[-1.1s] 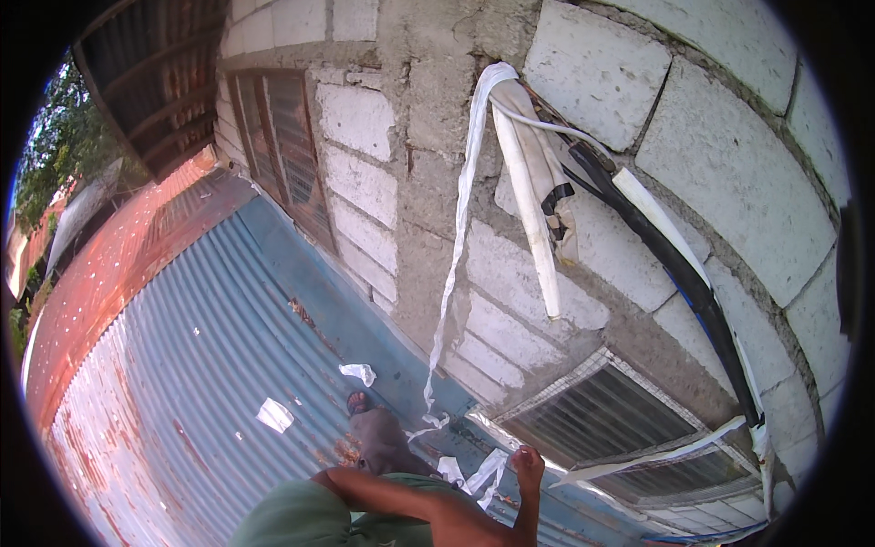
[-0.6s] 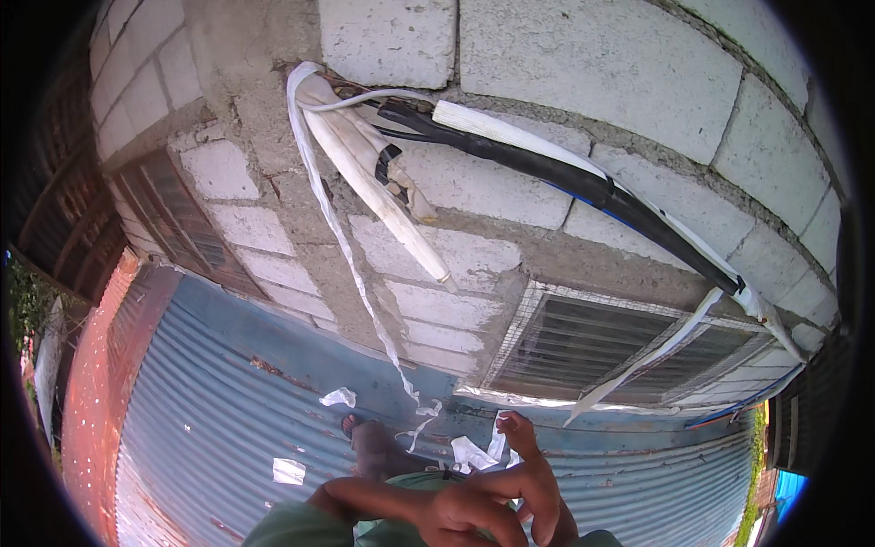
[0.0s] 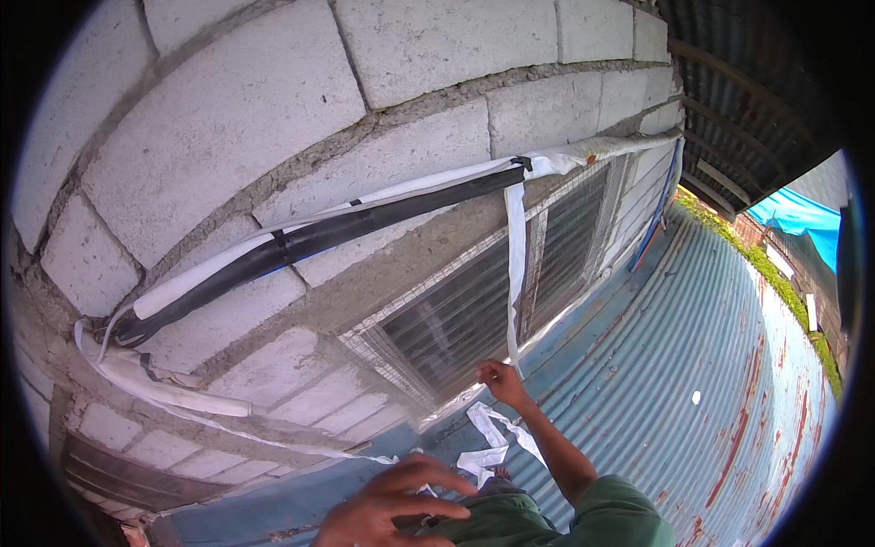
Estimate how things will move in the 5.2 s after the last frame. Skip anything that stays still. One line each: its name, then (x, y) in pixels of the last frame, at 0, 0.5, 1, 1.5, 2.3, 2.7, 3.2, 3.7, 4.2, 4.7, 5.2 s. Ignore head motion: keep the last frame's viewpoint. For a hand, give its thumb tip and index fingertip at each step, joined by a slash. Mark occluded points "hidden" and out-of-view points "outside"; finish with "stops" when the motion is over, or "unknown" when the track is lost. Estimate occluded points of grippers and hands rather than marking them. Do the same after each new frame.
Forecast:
long white wrapping tape strip: (515, 273) (515, 250) (491, 289) (459, 275) (483, 251) (494, 241) (488, 333) (551, 342) (589, 339) (545, 344) (515, 298)
left hand: (446, 536)/(461, 500) (419, 227)/(417, 177) (515, 163)/(505, 143) (523, 166)/(531, 155) (483, 189)/(468, 169) (502, 309)/(506, 301) (452, 363)/(444, 342) (449, 417)/(437, 401) (409, 463)/(400, 455) (423, 512)/(417, 504) (408, 451)/(399, 445)
right hand: (478, 372)/(479, 367) (490, 193)/(506, 184) (481, 188)/(474, 175) (533, 197)/(505, 192) (494, 259)/(512, 241) (521, 258)/(523, 240) (486, 425)/(480, 421) (533, 398)/(527, 392) (572, 386)/(570, 382) (526, 423)/(525, 410) (517, 250)/(532, 224)

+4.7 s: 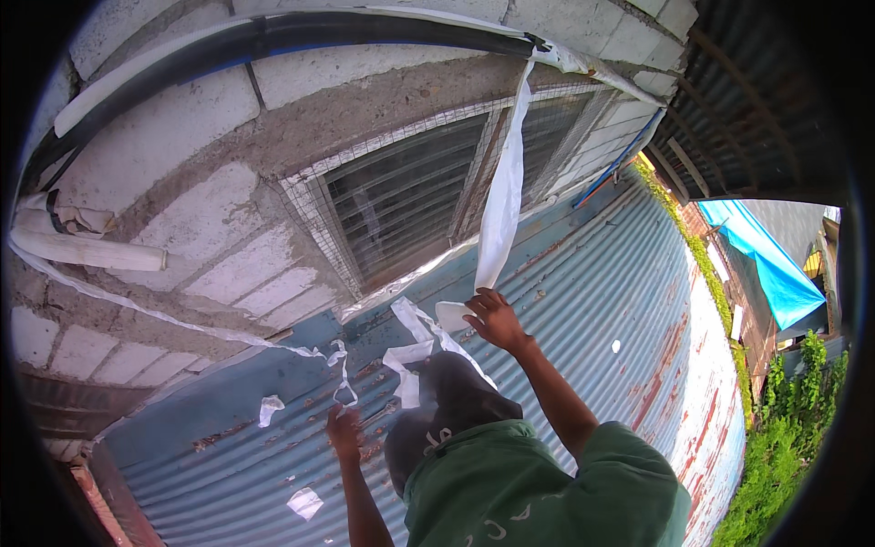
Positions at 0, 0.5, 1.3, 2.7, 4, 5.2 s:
long white wrapping tape strip: (496, 239) (472, 183) (456, 184) (484, 281) stops
left hand: (348, 413)/(341, 404) (338, 338)/(328, 329) (503, 53)/(499, 26) (501, 65)/(503, 44) (480, 65)/(486, 50) (306, 70)/(275, 50)
right hand: (467, 319)/(468, 305) (494, 130)/(517, 109) (415, 132)/(409, 121) (522, 64)/(532, 57) (538, 88)/(547, 78) (471, 64)/(474, 40)

